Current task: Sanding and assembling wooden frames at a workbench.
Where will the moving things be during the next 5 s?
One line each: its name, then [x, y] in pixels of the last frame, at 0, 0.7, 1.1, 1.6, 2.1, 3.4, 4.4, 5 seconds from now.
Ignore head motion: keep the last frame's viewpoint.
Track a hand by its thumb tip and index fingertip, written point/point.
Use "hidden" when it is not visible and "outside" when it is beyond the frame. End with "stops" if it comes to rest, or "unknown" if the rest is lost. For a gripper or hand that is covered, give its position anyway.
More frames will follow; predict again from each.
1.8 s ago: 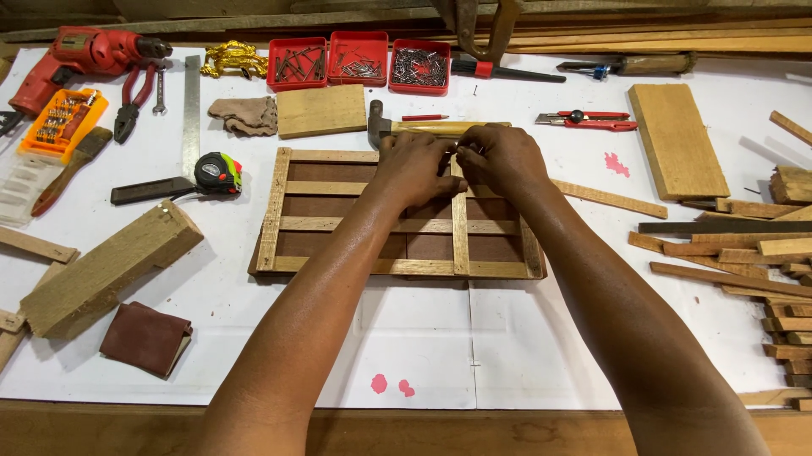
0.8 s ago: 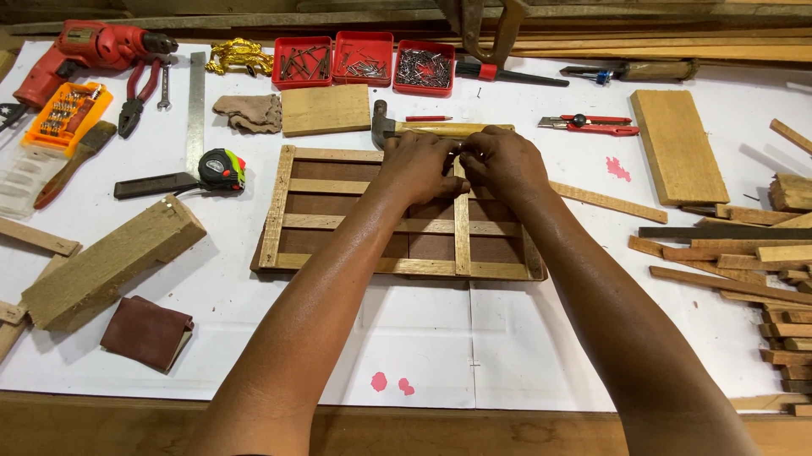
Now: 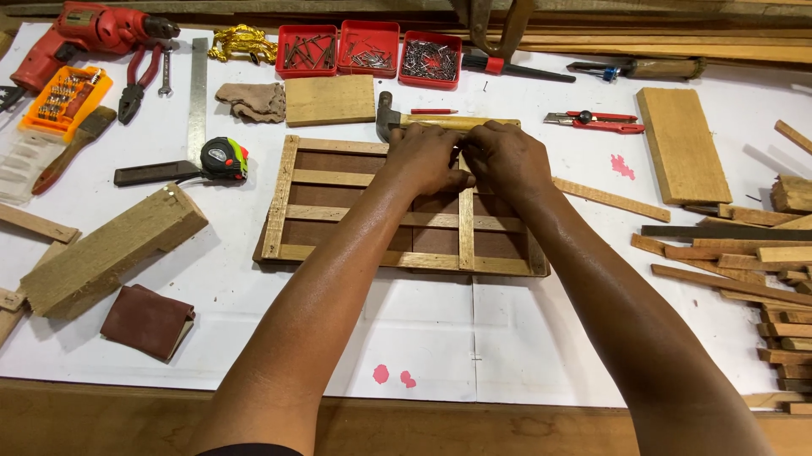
claw hammer with wooden handle: [431, 123] [439, 121] [426, 118] [540, 101] [525, 147] [507, 150] [524, 135] [512, 144]
left hand: [473, 186]/[459, 145] [423, 125]/[424, 105] [403, 114]/[406, 118] [468, 133]/[455, 95] [476, 177]/[464, 142] [479, 178]/[466, 142] stops
right hand: [466, 151]/[468, 141] [461, 114]/[459, 108] [439, 125]/[440, 112] [542, 115]/[543, 81] [533, 164]/[531, 126] [512, 172]/[512, 136] [532, 152]/[531, 113] [519, 160]/[518, 126]

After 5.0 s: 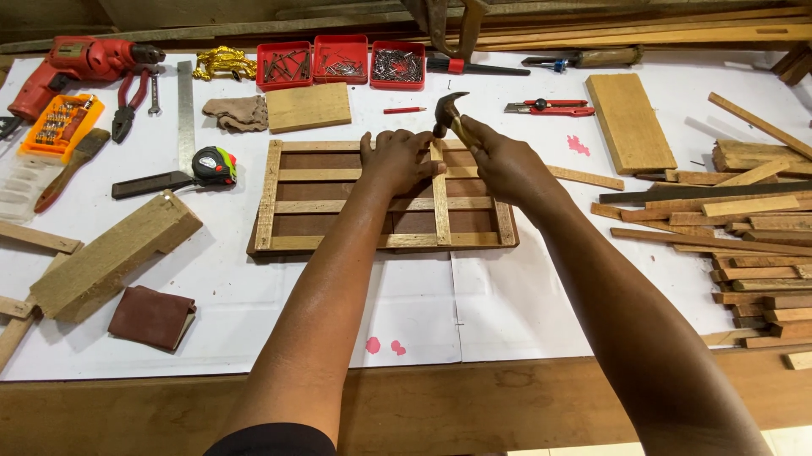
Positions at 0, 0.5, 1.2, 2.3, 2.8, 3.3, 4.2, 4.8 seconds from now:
claw hammer with wooden handle: [463, 130] [450, 135] [293, 124] [311, 105] stops
black and neon green tape measure: [214, 166] [214, 166] [214, 166] [214, 166] [214, 166] [214, 166] [192, 141] [392, 155]
left hand: [446, 168]/[432, 135] [432, 144]/[408, 90] [270, 145]/[257, 105] [386, 215]/[385, 188] [422, 243]/[412, 225] [418, 243]/[406, 217] [189, 170]/[189, 119] [386, 178]/[389, 128]
right hand: [471, 144]/[468, 115] [458, 155]/[465, 134] [307, 136]/[308, 117] [411, 176]/[410, 167] [428, 244]/[443, 230] [423, 235]/[433, 214] [210, 164]/[198, 123] [417, 152]/[414, 148]

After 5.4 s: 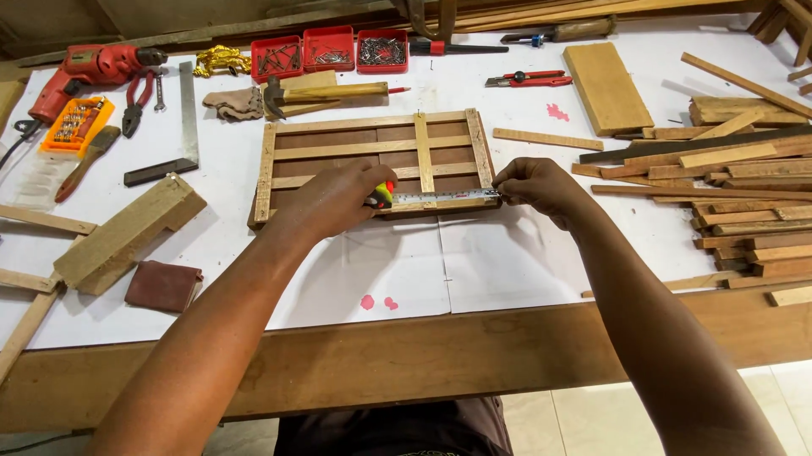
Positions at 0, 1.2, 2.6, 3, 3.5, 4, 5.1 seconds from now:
black and neon green tape measure: [381, 194] [414, 184] [408, 209] [396, 180] [209, 102] [170, 123] [146, 137]
left hand: [372, 215]/[391, 182] [423, 215]/[426, 180] [402, 232]/[420, 205] [396, 206]/[401, 165] [222, 123]/[200, 81] [174, 151]/[167, 114] [350, 60]/[348, 58]
right hand: [502, 190]/[498, 187] [436, 186]/[431, 176] [445, 208]/[450, 200] [416, 177]/[421, 163] [216, 111]/[219, 93] [181, 140]/[176, 105] [384, 45]/[387, 42]

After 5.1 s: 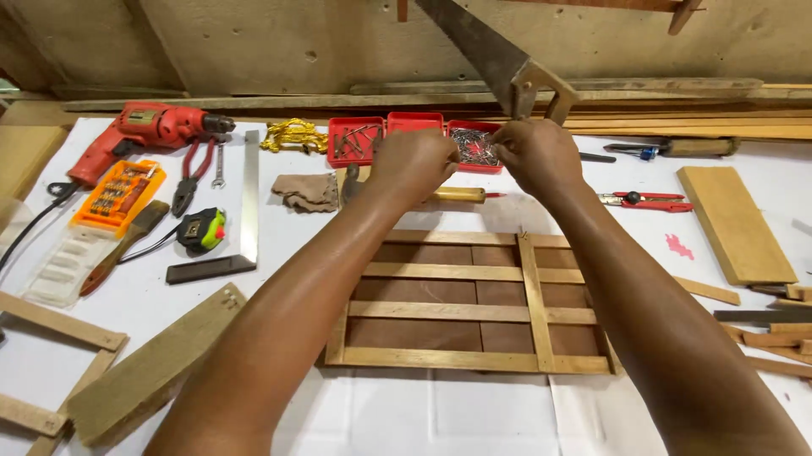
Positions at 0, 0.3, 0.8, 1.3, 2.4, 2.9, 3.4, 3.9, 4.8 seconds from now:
claw hammer with wooden handle: [441, 194] [441, 194] [441, 194] [441, 194] [441, 194] [441, 194] [441, 194] [427, 190] [617, 303]
small metal nail: hidden hidden [480, 138] [552, 230] [540, 336] [539, 341] hidden hidden hidden
left hand: [452, 165]/[449, 161] [457, 151]/[460, 152] [480, 150]/[475, 144] [557, 234]/[543, 231] [536, 361]/[528, 333] [538, 362]/[533, 335] [521, 310]/[513, 283] [408, 195]/[415, 186] [581, 335]/[577, 334]
right hand: [490, 151]/[492, 145] [479, 151]/[481, 146] [484, 138]/[489, 144] [567, 228]/[558, 222] [547, 344]/[551, 336] [548, 349]/[550, 335] [547, 283]/[543, 268] [430, 192]/[431, 172] [627, 337]/[618, 327]

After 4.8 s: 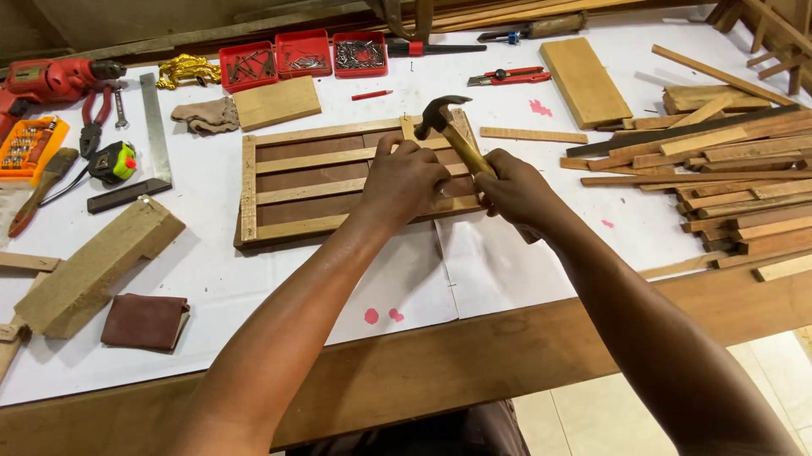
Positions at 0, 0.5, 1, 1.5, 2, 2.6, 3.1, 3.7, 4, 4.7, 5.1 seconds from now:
claw hammer with wooden handle: [464, 148] [466, 155] [473, 157] [464, 161] [465, 163] [468, 163] [472, 166] [467, 178] [467, 173] [481, 162] [469, 180]
left hand: [444, 182]/[442, 182] [442, 186]/[438, 192] [431, 195]/[433, 185] [423, 202]/[426, 197] [428, 200]/[428, 198] [429, 198]/[426, 196] [429, 198]/[426, 196] [431, 201]/[421, 197] stops
right hand: [479, 175]/[478, 175] [482, 182]/[473, 161] [476, 176]/[481, 151] [468, 181]/[467, 161] [468, 183]/[466, 162] [472, 183]/[471, 160] [478, 185]/[476, 162] [484, 199]/[476, 169] [481, 196]/[473, 165] [494, 188]/[487, 159] [482, 203]/[477, 173]

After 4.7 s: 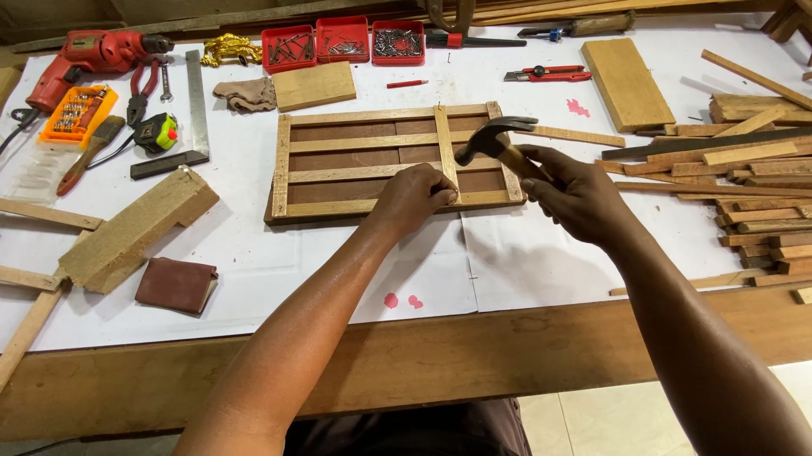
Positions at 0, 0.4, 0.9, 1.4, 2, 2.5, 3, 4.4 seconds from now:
claw hammer with wooden handle: [514, 158] [499, 176] [499, 176] [505, 182] [440, 164] [364, 137] [308, 89] [332, 81]
left hand: [458, 196]/[449, 196] [455, 196]/[446, 195] [452, 197]/[447, 194] [456, 198]/[449, 194] [410, 163]/[403, 134] [345, 142]/[327, 106] [288, 91]/[277, 77] [403, 179]/[386, 150]
right hand: [524, 186]/[519, 156] [510, 200]/[507, 170] [514, 202]/[512, 176] [516, 204]/[515, 176] [454, 185]/[458, 156] [382, 151]/[380, 128] [323, 94]/[317, 80] [428, 193]/[426, 172]

